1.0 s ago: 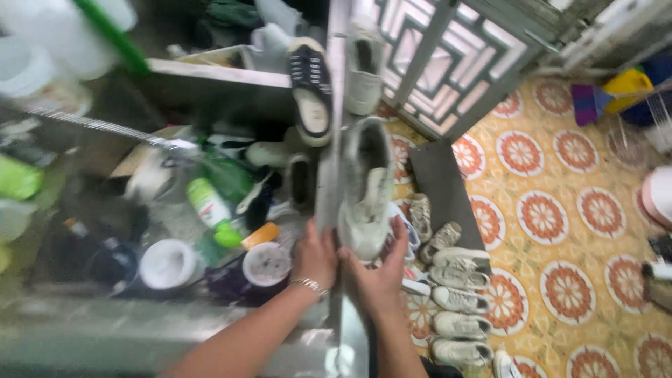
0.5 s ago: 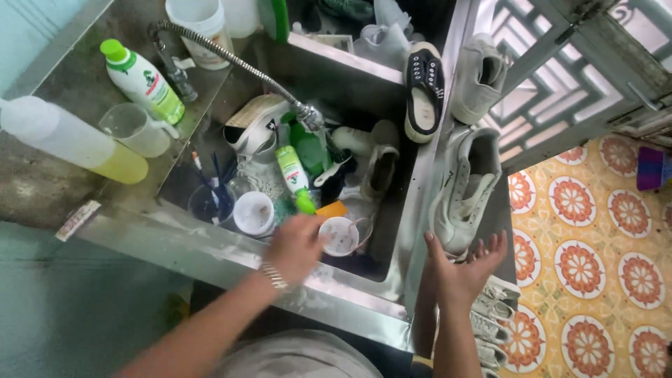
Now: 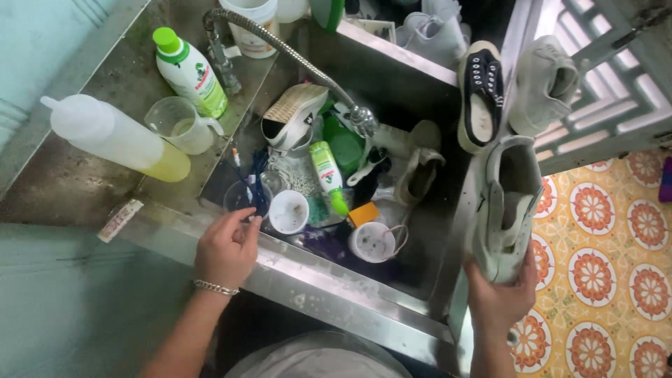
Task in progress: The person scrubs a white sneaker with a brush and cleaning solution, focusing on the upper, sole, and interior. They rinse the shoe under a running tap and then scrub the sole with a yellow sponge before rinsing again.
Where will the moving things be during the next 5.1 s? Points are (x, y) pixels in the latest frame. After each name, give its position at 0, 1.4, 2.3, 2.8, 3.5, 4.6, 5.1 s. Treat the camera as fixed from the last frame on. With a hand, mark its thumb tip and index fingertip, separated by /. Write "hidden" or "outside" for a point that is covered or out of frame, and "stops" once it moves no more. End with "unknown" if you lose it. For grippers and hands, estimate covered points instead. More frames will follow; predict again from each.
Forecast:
sneaker with tan treaded sole: (419, 168) (421, 156) (375, 156) (373, 145) (311, 159) (321, 217) (335, 230)
left hand: (258, 221)/(254, 212) (259, 220)/(256, 218) (285, 177)/(285, 173) (254, 80)/(240, 68) (338, 206)/(291, 180) (296, 279)/(272, 218) (308, 289)/(288, 231)
right hand: (466, 253)/(523, 239) (416, 151)/(410, 153) (405, 150)/(373, 155) (398, 141)/(371, 147) (336, 186)/(336, 189) (377, 230)/(381, 218) (384, 250)/(388, 246)

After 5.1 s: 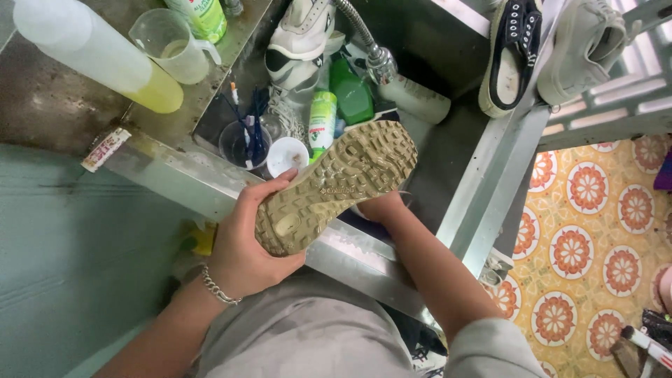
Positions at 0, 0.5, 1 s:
sneaker with tan treaded sole: (336, 187) (345, 234) (345, 243)
yellow-orange scrubbing sponge: hidden (426, 202) (391, 207)
left hand: (303, 244)/(286, 183) (324, 287)/(320, 223) (324, 292)/(321, 233)
right hand: (380, 210)/(384, 207) (422, 215)/(425, 187) (375, 221)/(376, 205)

